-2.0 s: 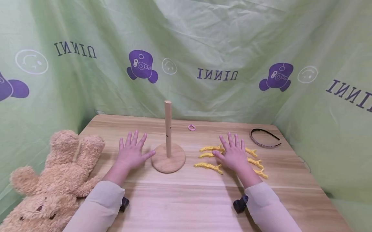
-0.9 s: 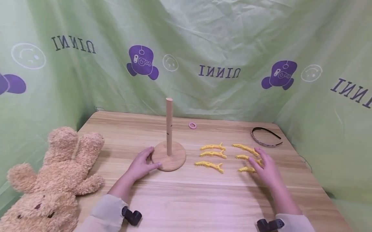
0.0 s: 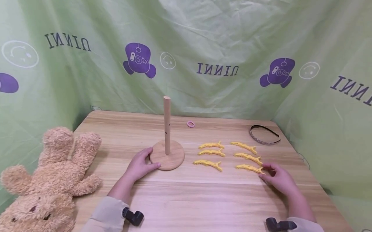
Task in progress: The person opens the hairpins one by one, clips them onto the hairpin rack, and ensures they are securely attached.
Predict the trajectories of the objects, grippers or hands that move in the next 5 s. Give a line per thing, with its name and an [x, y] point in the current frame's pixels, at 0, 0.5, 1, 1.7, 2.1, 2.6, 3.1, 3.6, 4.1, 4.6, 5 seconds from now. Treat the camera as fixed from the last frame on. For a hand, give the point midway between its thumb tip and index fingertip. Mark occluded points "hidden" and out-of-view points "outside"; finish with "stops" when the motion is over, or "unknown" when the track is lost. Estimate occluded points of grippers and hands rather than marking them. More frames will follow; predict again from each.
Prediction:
yellow hair clip: [250, 168] [246, 164] [216, 151] [176, 144] [170, 145] stops
right hand: [261, 171] [258, 170] [227, 154] [186, 147] [179, 148] [178, 148] [179, 146] [197, 147] [229, 148] [255, 154] [259, 158]

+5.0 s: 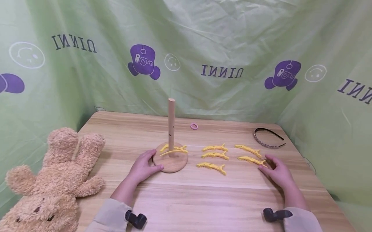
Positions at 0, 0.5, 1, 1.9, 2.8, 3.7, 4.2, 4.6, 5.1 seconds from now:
yellow hair clip: [252, 160] [252, 159] [250, 158] [209, 148] [176, 144] stops
right hand: [263, 162] [263, 163] [259, 162] [219, 150] [186, 146] [182, 147] [193, 145] [222, 146] [246, 148]

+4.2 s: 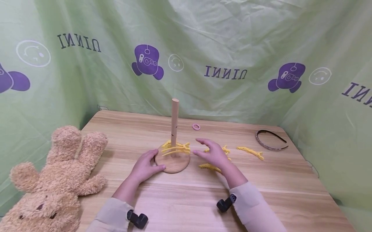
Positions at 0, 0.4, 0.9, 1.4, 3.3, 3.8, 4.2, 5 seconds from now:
yellow hair clip: [251, 151] [251, 151] [251, 151] [251, 151] [198, 139] [181, 140] [177, 140] [176, 142]
right hand: [195, 146] [224, 147] [248, 150] [258, 154] [208, 143] [191, 142] [186, 142] [185, 143]

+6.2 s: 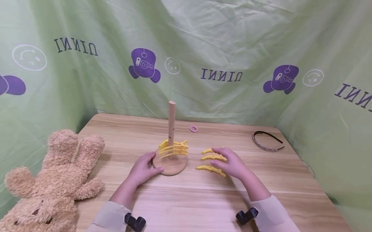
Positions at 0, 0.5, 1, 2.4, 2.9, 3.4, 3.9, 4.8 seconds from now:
yellow hair clip: [211, 169] [211, 169] [211, 169] [206, 146] [191, 138] [177, 138] [174, 139] [174, 141]
right hand: [212, 156] [218, 167] [220, 173] [215, 151] [201, 143] [186, 142] stops

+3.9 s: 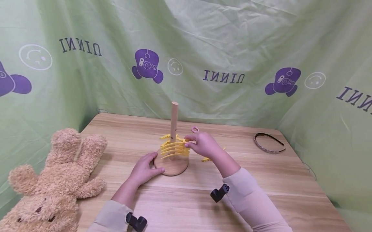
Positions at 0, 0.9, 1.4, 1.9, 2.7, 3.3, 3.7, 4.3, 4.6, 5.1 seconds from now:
yellow hair clip: [206, 160] [206, 160] [206, 160] [206, 160] [217, 159] [217, 158] [216, 157] [214, 145] [208, 139] [192, 134]
right hand: [184, 143] [186, 142] [204, 147] [221, 155] [226, 160] [225, 161] [225, 160] [224, 147] [218, 143] [203, 138]

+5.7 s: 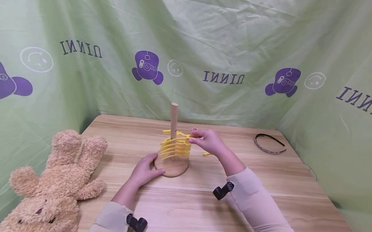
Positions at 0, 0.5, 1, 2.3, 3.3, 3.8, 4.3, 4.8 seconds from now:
yellow hair clip: [207, 154] [207, 154] [207, 154] [207, 154] [207, 154] [219, 152] [218, 153] [221, 150]
right hand: [189, 138] [188, 139] [187, 139] [192, 139] [223, 150] [224, 151] [224, 153] [229, 153]

